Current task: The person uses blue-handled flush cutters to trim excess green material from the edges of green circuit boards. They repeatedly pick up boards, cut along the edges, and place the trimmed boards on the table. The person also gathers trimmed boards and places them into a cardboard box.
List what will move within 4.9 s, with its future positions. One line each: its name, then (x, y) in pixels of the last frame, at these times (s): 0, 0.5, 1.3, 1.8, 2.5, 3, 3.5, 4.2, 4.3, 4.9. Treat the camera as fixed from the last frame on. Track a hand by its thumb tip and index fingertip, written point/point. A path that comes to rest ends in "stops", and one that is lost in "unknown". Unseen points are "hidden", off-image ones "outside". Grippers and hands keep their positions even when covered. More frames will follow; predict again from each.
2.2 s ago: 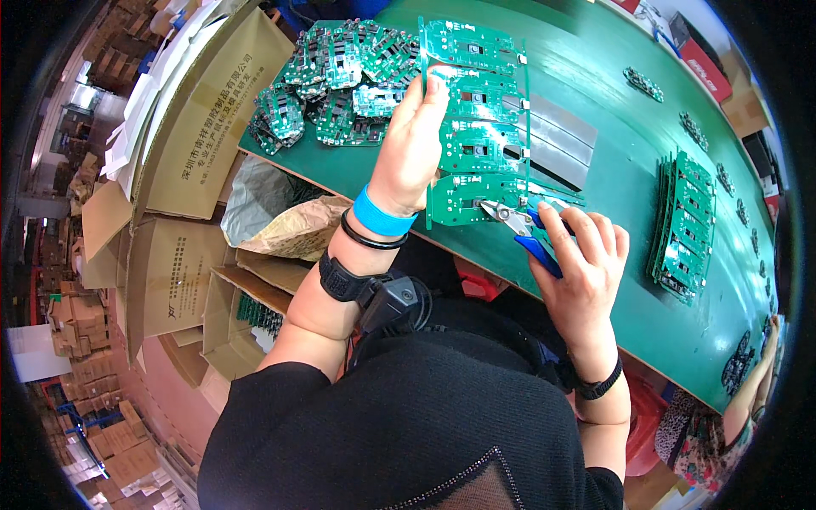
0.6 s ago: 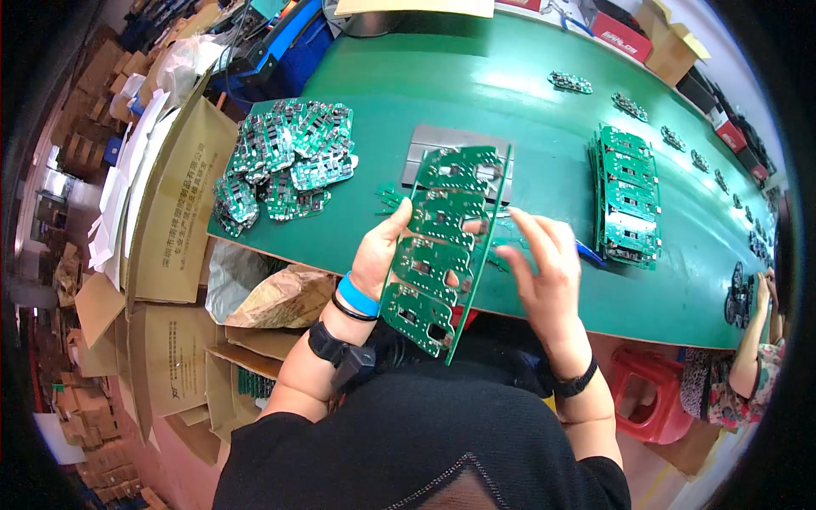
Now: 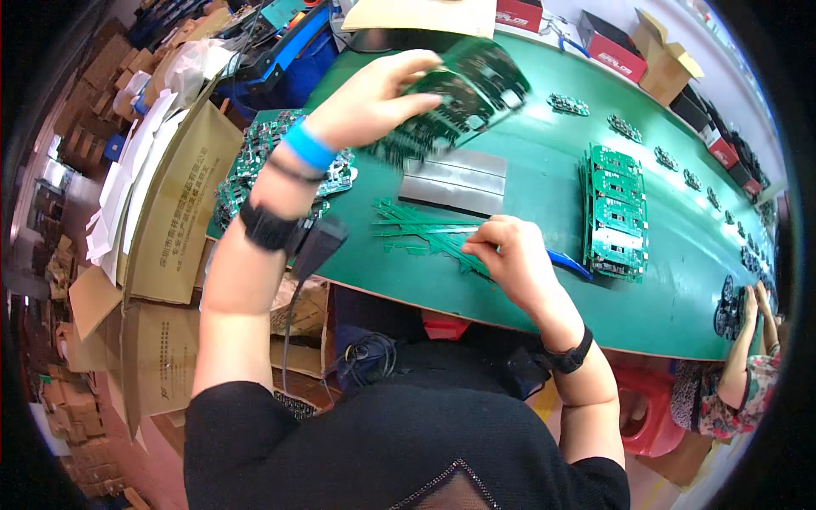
green four-board circuit panel: (449, 102) (474, 150) (468, 144) (456, 129) (445, 145) (449, 143) hidden hidden hidden hidden
small green circuit board: hidden hidden hidden hidden hidden hidden (443, 62) (543, 91) stops
small green circuit board: hidden hidden hidden hidden hidden hidden (418, 90) (498, 89) (492, 86) (494, 76)
small green circuit board: hidden hidden hidden hidden hidden hidden (477, 132) (496, 200) (495, 200) (527, 171)
small green circuit board: hidden hidden hidden hidden hidden hidden (499, 168) (521, 192) (522, 193) (541, 216)
left hand: (439, 104)/(446, 76) (475, 139)/(490, 125) (495, 123)/(487, 120) (476, 96)/(471, 107) (444, 147)/(446, 136) (451, 123)/(441, 109) (436, 56)/(429, 58) (498, 61)/(489, 62) (491, 56)/(483, 58) (518, 111)/(536, 116)
right hand: (472, 244)/(477, 244) (484, 235)/(478, 228) (529, 192)/(529, 194) (528, 229)/(526, 218) (479, 146)/(482, 137) (474, 120)/(487, 121) (482, 136)/(488, 126) (501, 203)/(505, 191) (501, 203)/(505, 191) (530, 175)/(537, 164)

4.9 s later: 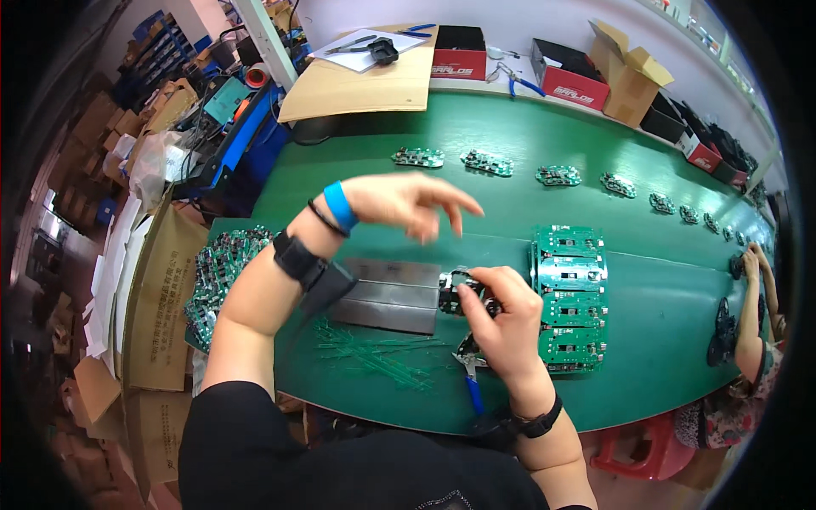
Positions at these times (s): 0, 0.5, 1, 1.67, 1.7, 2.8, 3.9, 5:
green four-board circuit panel: (570, 297) (570, 297) (570, 297) (570, 297) (570, 297) (570, 297) (491, 324) (363, 327)
small green circuit board: (459, 288) (361, 135) (372, 170) stops
small green circuit board: (469, 344) (459, 328) (458, 310) (306, 149) (308, 152) (324, 185) stops
left hand: (444, 219)/(478, 205) (354, 130)/(352, 125) (414, 165)/(414, 162) (303, 147)/(297, 148) (305, 148)/(299, 149) (364, 268)/(363, 261) (422, 343)/(444, 314) (319, 302)/(361, 292)
right hand: (465, 290)/(472, 276) (463, 283)/(465, 272) (480, 278)/(480, 263) (446, 306)/(439, 282) (447, 306)/(440, 284) (448, 282)/(445, 274) (462, 381)/(525, 308) (470, 392)/(500, 374)

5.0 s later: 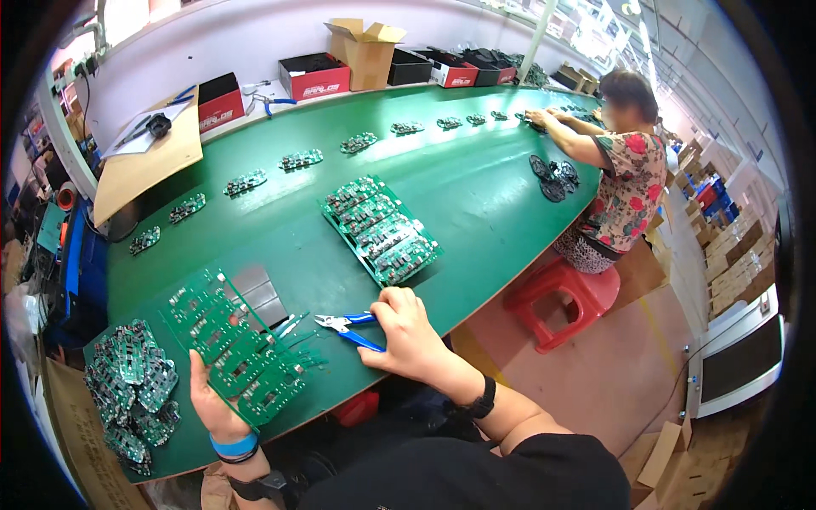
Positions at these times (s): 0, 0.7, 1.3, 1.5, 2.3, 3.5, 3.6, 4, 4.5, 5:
blue-handled flush cutters: (347, 326) (310, 281) (296, 337) (299, 303) (278, 317) (274, 319) stops
green four-board circuit panel: (238, 347) (249, 359) (258, 361) (266, 360) (272, 367) (269, 367) stops
left hand: (191, 349)/(219, 318) (207, 358)/(234, 330) (213, 359)/(239, 336) (228, 354)/(247, 334) (240, 364)/(246, 333) (242, 366)/(247, 335) (242, 367)/(248, 335) (242, 368)/(249, 337) (238, 367)/(244, 335) (237, 367)/(242, 335)
right hand: (366, 345)/(375, 313) (329, 338)/(291, 292) (318, 353)/(290, 306) (329, 323)/(309, 280) (316, 327)/(289, 286) stops

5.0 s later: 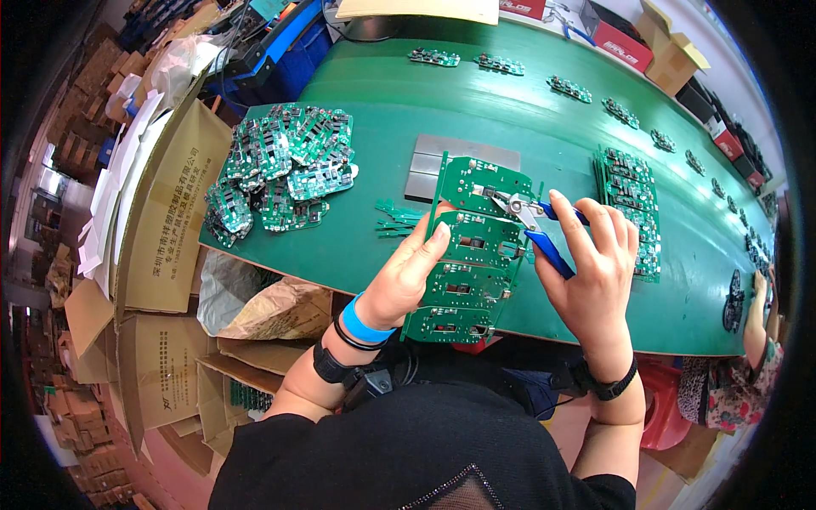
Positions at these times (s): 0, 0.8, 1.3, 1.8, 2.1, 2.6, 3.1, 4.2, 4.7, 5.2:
blue-handled flush cutters: (529, 217) (562, 216) (517, 235) (504, 235) (502, 237) (502, 235) (524, 229) (487, 255) (488, 254) (524, 227)
green four-board circuit panel: (468, 250) (439, 241) (433, 241) (458, 230) (457, 230) (457, 229) (433, 239) (447, 208) (443, 206) (430, 235)
left hand: (447, 226)/(469, 201) (397, 202)/(448, 194) (389, 196)/(455, 188) (416, 195)/(445, 174) (422, 201)/(448, 178) (421, 197)/(443, 177) (386, 192)/(454, 189) (400, 170)/(434, 153) (394, 168)/(426, 150) (390, 189)/(453, 187)
right hand: (548, 252)/(557, 196) (564, 246)/(578, 202) (529, 261)/(541, 217) (525, 267)/(531, 212) (523, 269)/(529, 213) (526, 268)/(527, 215) (536, 255)/(545, 214) (512, 286)/(513, 231) (512, 285)/(514, 234) (534, 254)/(545, 214)

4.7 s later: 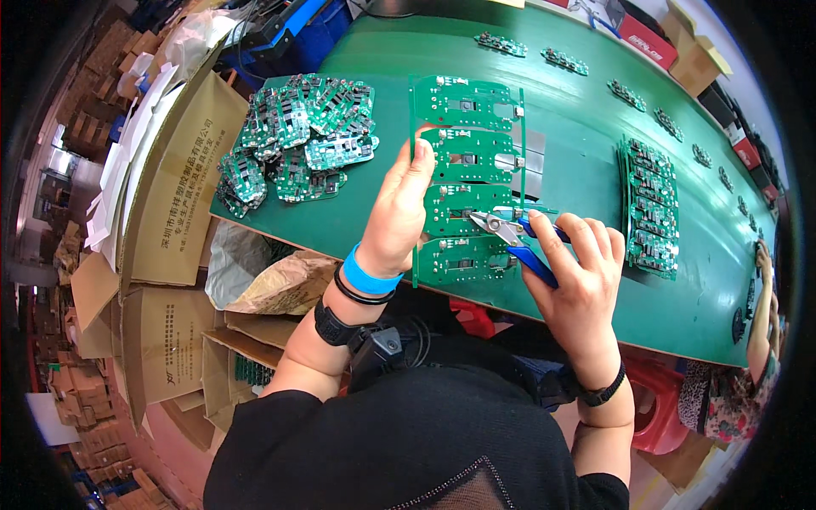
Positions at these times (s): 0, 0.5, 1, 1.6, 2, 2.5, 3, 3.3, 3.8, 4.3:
blue-handled flush cutters: (513, 235) (550, 210) (567, 225) (508, 256) (509, 255) (509, 255) (515, 252) (544, 214) (566, 246) (594, 244)
green four-board circuit panel: (467, 182) (451, 212) (458, 175) (463, 162) (466, 160) (462, 162) (454, 159) (452, 208) (438, 208) (481, 256)
left hand: (419, 140)/(451, 125) (412, 163)/(477, 165) (403, 133)/(464, 136) (412, 117)/(452, 111) (416, 114)/(454, 108) (420, 115)/(454, 111) (399, 115)/(434, 107) (405, 153)/(474, 156) (399, 163)/(462, 163) (442, 182)/(504, 201)
right hand: (532, 269)/(539, 216) (555, 239)/(569, 199) (570, 255)/(588, 208) (530, 288)/(532, 230) (532, 288)/(533, 229) (533, 289)/(531, 229) (532, 282)/(537, 231) (551, 242)/(564, 201) (563, 275)/(583, 240) (528, 242)/(530, 226)

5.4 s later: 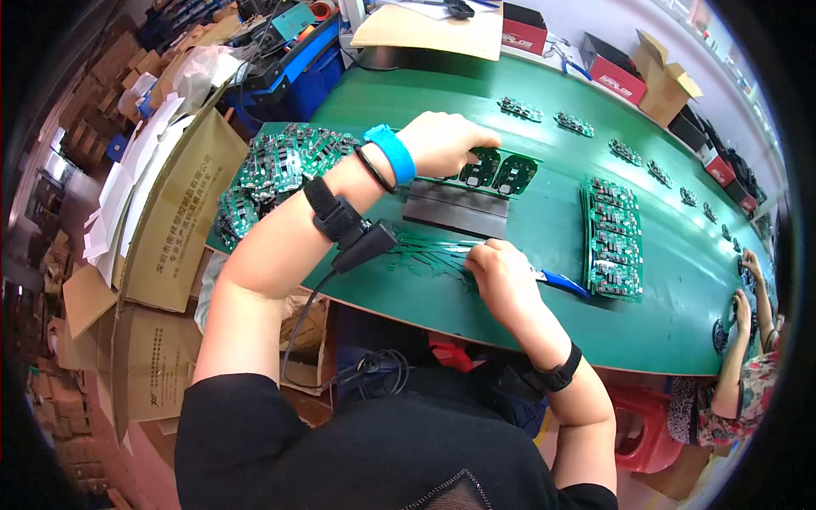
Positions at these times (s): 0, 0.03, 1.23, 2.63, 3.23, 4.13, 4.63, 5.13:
green four-board circuit panel: (474, 168) (474, 170) (461, 182) (474, 170) (471, 182) (471, 160) (472, 165) (466, 161)
left hand: (475, 159)/(493, 145) (475, 160)/(493, 146) (491, 152)/(480, 160) (505, 143)/(495, 146) (504, 149)/(494, 155) (500, 137)/(491, 129) (501, 153)/(489, 144) (497, 135)/(484, 131)
right hand: (479, 267)/(476, 266) (481, 268)/(477, 267) (522, 232)/(522, 233) (534, 218)/(537, 218) (527, 233)/(524, 233) (500, 242)/(498, 242) (488, 249)/(486, 226) (484, 251)/(481, 228)

